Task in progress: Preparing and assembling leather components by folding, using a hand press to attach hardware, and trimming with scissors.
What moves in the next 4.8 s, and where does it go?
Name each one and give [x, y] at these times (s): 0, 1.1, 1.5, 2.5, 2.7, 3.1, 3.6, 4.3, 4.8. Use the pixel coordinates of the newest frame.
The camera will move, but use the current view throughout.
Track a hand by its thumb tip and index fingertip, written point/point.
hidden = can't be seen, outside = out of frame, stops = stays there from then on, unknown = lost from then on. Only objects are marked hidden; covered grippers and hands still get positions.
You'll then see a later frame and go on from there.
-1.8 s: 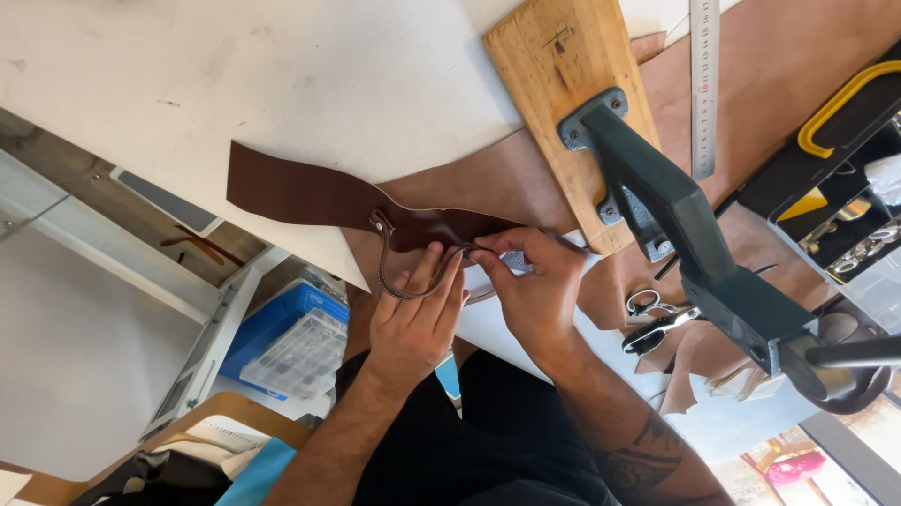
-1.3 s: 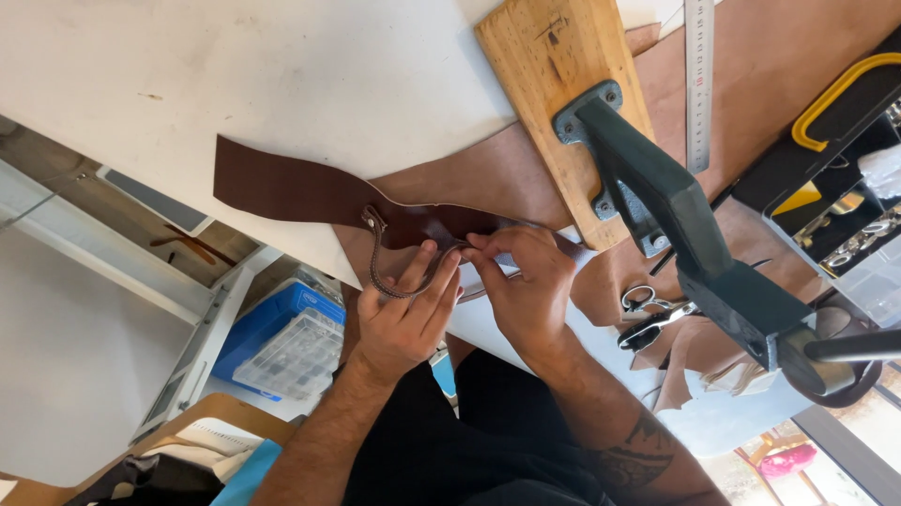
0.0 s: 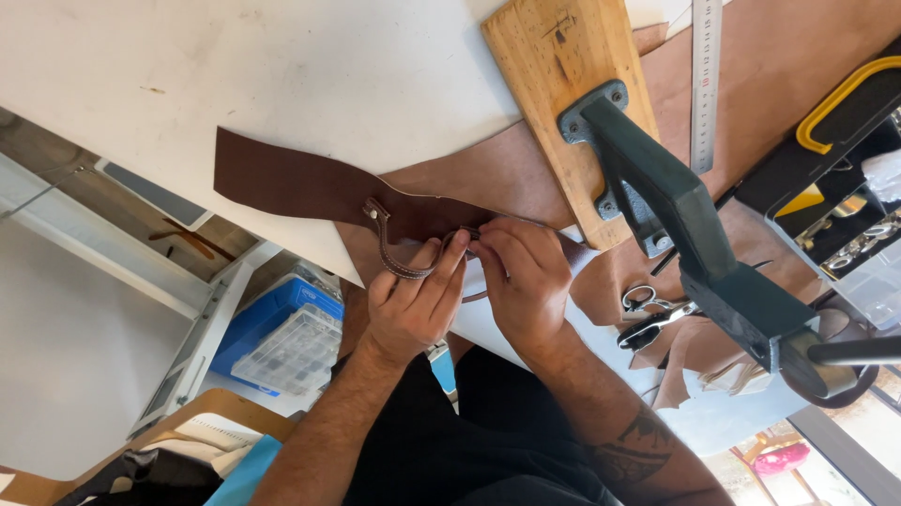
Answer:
left hand: [452, 276]/[463, 258] [453, 282]/[471, 259] [460, 286]/[469, 268] [476, 264]/[480, 276] [442, 292]/[429, 296] [470, 284]/[462, 293] [420, 255]/[423, 245] [428, 235]/[397, 243] [432, 242]/[383, 231]

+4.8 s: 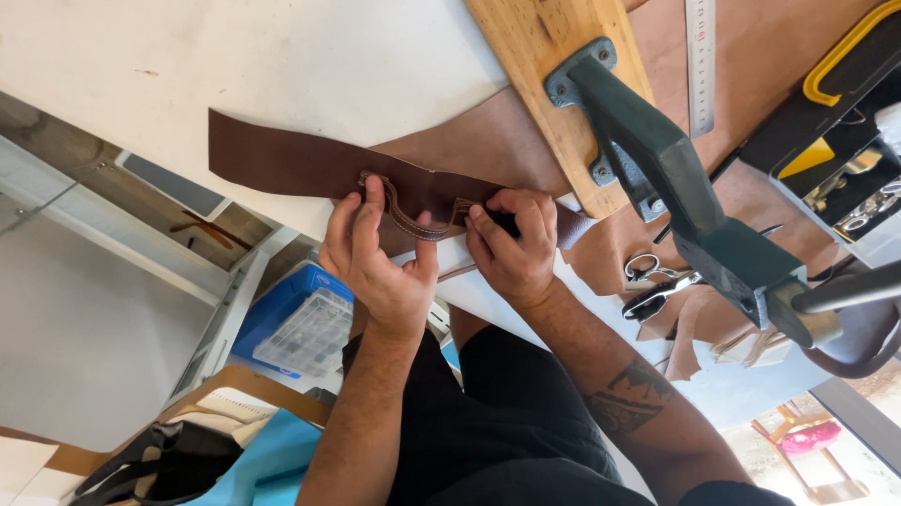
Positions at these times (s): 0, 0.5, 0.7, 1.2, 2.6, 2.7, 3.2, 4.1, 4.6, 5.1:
dark brown leather strip with stitched handle: [400, 181] [399, 181] [398, 178] [398, 177] [401, 182] [404, 182] [404, 185] [404, 185] [417, 188] [382, 187]
left hand: [428, 215]/[379, 204] [426, 206]/[394, 213] [432, 210]/[408, 196] [444, 215]/[421, 183] [454, 227]/[448, 191] [457, 235]/[448, 196] [452, 247]/[443, 215] [461, 214]/[462, 209] [482, 258]/[483, 252] [477, 183]/[486, 184]
right hand: [475, 211]/[475, 214] [477, 209]/[476, 215] [477, 208]/[477, 214] [476, 208]/[477, 215] [481, 211]/[484, 220] [483, 211]/[486, 220] [482, 211]/[488, 222] [484, 214]/[483, 217] [490, 219]/[490, 221] [503, 226]/[506, 232]

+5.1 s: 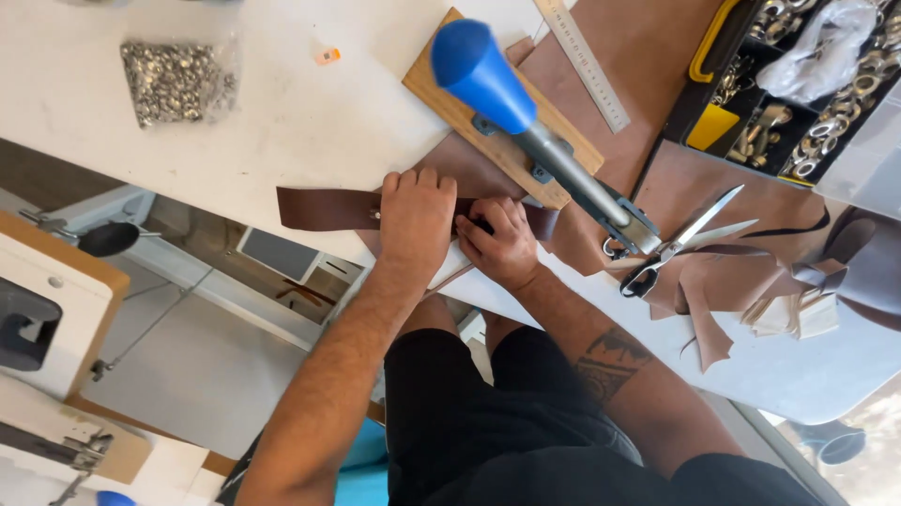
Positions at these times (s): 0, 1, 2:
dark brown leather strip with stitched handle: [372, 209] [389, 203] [405, 216]
left hand: [438, 196]/[442, 195] [447, 209]/[455, 195] [467, 259]/[472, 235]
right hand: [460, 222]/[466, 227] [477, 221]/[485, 234] [476, 260]/[488, 248]

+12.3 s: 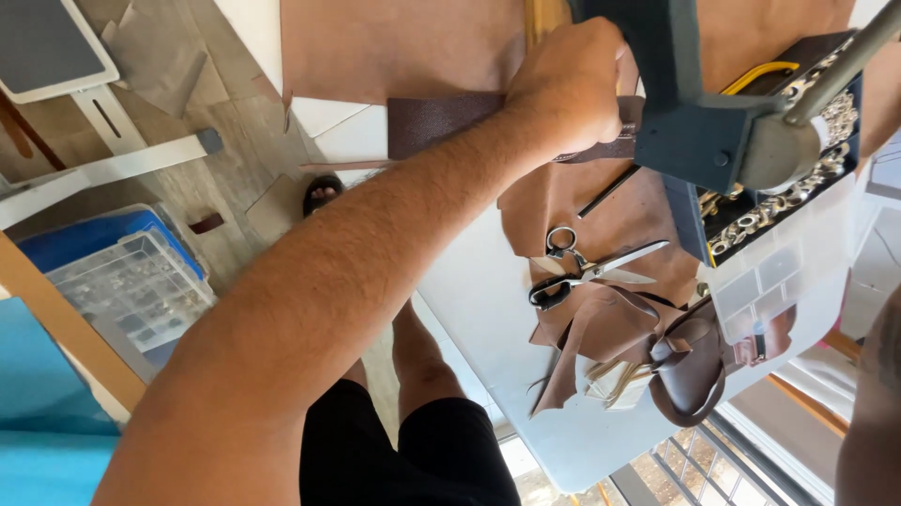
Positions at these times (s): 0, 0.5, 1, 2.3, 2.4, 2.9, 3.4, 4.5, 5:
dark brown leather strip with stitched handle: [486, 115] [488, 94] [487, 101] [487, 95] [488, 93] [494, 91] [625, 74] [584, 56] [584, 56]
hand press with lever and wooden base: [669, 70] [669, 70] [669, 70] [669, 70] [669, 70] [669, 70] [669, 70] [641, 67] [643, 73]
left hand: [598, 137]/[607, 103] [587, 123]/[608, 100] [586, 129]/[612, 117] [587, 129]/[612, 116] [587, 132]/[607, 117] [581, 134]/[606, 114] [606, 135]/[591, 110] [619, 140]/[623, 119] unknown

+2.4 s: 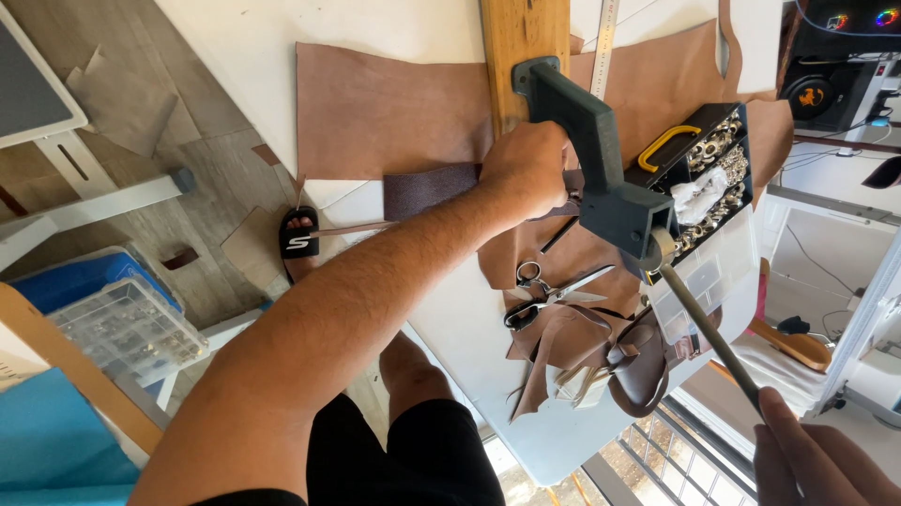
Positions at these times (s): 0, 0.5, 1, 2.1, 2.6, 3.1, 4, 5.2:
dark brown leather strip with stitched handle: [467, 183] [472, 182] [572, 178] [542, 173] stops
hand press with lever and wooden base: [594, 138] [594, 138] [594, 138] [583, 147] [587, 146] [573, 160] [553, 183] [518, 141]
left hand: [545, 192]/[561, 181] [540, 194]/[559, 180] [560, 198]/[548, 179] [571, 205]/[573, 191] unknown
right hand: [762, 435]/[765, 383] [722, 422]/[731, 379] [715, 412]/[722, 380] [720, 410]/[719, 390] [712, 415]/[711, 393] [686, 422]/[695, 414] [652, 430]/[654, 381] [718, 420]/[713, 382]

